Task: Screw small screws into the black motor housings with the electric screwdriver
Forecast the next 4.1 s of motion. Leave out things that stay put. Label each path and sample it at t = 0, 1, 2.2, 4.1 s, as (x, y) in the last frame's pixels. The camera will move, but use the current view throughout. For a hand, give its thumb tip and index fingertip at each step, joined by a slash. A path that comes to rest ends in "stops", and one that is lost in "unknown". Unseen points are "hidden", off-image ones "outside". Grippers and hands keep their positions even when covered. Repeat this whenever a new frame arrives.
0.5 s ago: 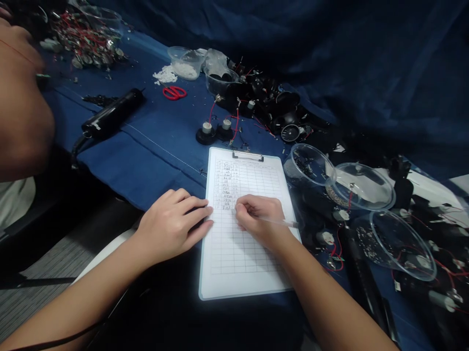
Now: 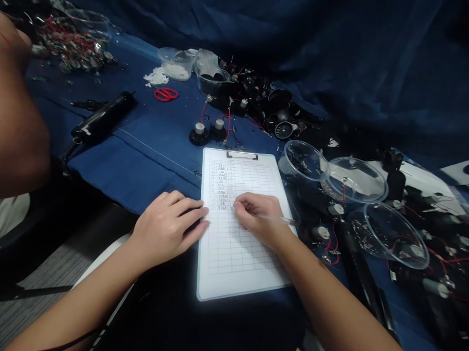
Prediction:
clipboard with paper form: (243, 223) (244, 224) (251, 226) (295, 258)
clear pen with black grip: (265, 216) (270, 217) (227, 244) (232, 212)
left hand: (205, 220)/(208, 212) (205, 220)/(207, 212) (228, 242)/(222, 255) (238, 219)/(232, 188)
right hand: (238, 207)/(236, 215) (241, 206)/(238, 213) (239, 233)/(224, 209) (360, 283)/(360, 230)

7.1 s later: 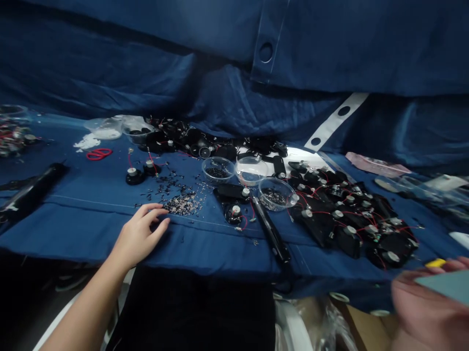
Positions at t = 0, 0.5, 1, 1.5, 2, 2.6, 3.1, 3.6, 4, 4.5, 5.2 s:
black electric screwdriver: (271, 232) (271, 232) (271, 232) (351, 194) (297, 182) (311, 179) (314, 182) (310, 181) (325, 186) stops
left hand: (168, 220)/(168, 215) (171, 219)/(171, 216) (218, 197)/(220, 193) (221, 196)/(224, 194) (223, 201)/(227, 198) (225, 202)/(235, 200) (227, 199)/(231, 195) (226, 193)/(227, 192) (219, 182)/(222, 181) stops
right hand: outside/(468, 268) (296, 239)/(285, 229) (278, 234)/(254, 227) (343, 201)/(339, 187) (278, 185)/(286, 179) (301, 174)/(301, 170) (305, 179)/(303, 168) (299, 176)/(296, 173) (350, 183)/(323, 178) (351, 183)/(326, 182) (350, 183)/(325, 182)

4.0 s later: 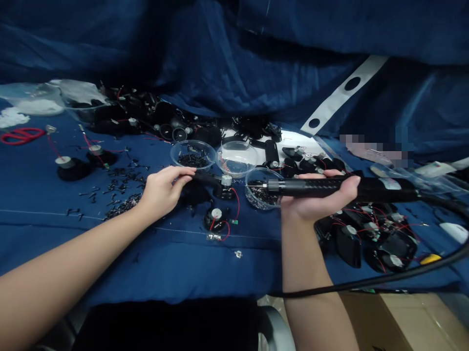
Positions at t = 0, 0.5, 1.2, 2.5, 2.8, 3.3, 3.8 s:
black electric screwdriver: (336, 188) (336, 188) (334, 187) (334, 188) (334, 188) (335, 187) (299, 185)
round black motor housing with red wires: (215, 218) (215, 218) (215, 218) (214, 220) (212, 215) (213, 228) (213, 227)
left hand: (190, 177)/(195, 174) (189, 175)/(194, 174) (190, 176)/(195, 174) (209, 227)/(224, 205) (212, 226)/(219, 201) (209, 242)/(223, 213) (193, 201)/(198, 202)
right hand: (366, 181)/(328, 173) (366, 181)/(331, 177) (363, 179)/(329, 177) (359, 176)/(324, 175) (359, 176)/(323, 174) (370, 177)/(329, 177) (332, 171)/(299, 173)

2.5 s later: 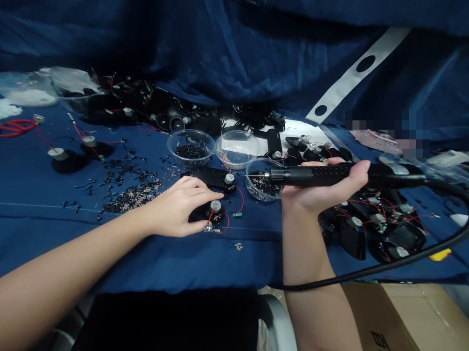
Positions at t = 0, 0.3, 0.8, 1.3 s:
black electric screwdriver: (341, 176) (342, 176) (343, 176) (304, 174)
left hand: (207, 219)/(223, 197) (211, 219)/(218, 193) (208, 234)/(222, 205) (191, 193)/(196, 194)
right hand: (370, 163)/(331, 163) (370, 163)/(329, 162) (381, 165)/(336, 166) (339, 159)/(302, 162)

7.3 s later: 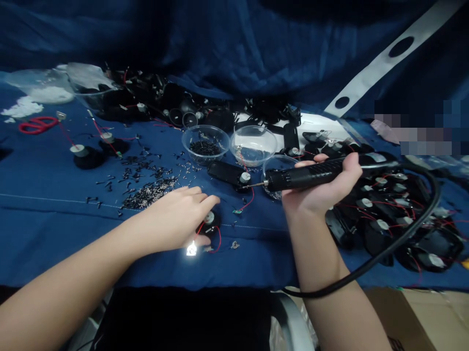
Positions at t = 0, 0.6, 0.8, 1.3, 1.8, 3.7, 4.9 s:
black electric screwdriver: (325, 172) (301, 177) (298, 177) (234, 126) (204, 143) (171, 159) (160, 227)
round black motor housing with red wires: (209, 223) (202, 223) (202, 223) (206, 223) (206, 225) (203, 225) (142, 141)
left hand: (204, 241)/(215, 208) (198, 206)/(204, 199) (207, 207)/(206, 215) (199, 216)/(195, 222) (195, 217)/(197, 213) (199, 234)/(198, 220) (167, 159)/(147, 114)
right hand: (365, 153)/(318, 161) (332, 156)/(291, 160) (329, 157)/(290, 161) (204, 158)/(208, 154) (191, 180)/(195, 166) (167, 196)/(174, 156) (166, 253)/(181, 209)

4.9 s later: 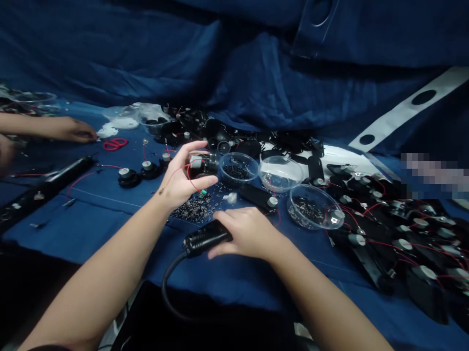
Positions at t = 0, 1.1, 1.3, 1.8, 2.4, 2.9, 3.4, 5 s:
round black motor housing with red wires: (203, 165) (210, 176) (216, 179) (232, 242) (225, 243) (230, 251) (227, 264) (222, 203)
oblong black motor housing with red wire: (258, 198) (258, 198) (248, 190) (258, 193) (257, 197) (263, 196) (266, 192) (271, 201)
left hand: (219, 179)/(206, 145) (220, 196)/(213, 165) (230, 205)/(220, 166) (225, 263)/(239, 235) (219, 266)/(230, 239) (224, 279)/(250, 240) (218, 284)/(242, 253) (224, 223)/(239, 190)
right hand: (207, 258)/(217, 222) (247, 204)/(257, 186) (255, 198)/(259, 189) (269, 199)/(266, 188) (267, 196)/(264, 194) (272, 204)/(265, 195) (270, 204)/(263, 198) (260, 214)/(275, 206)

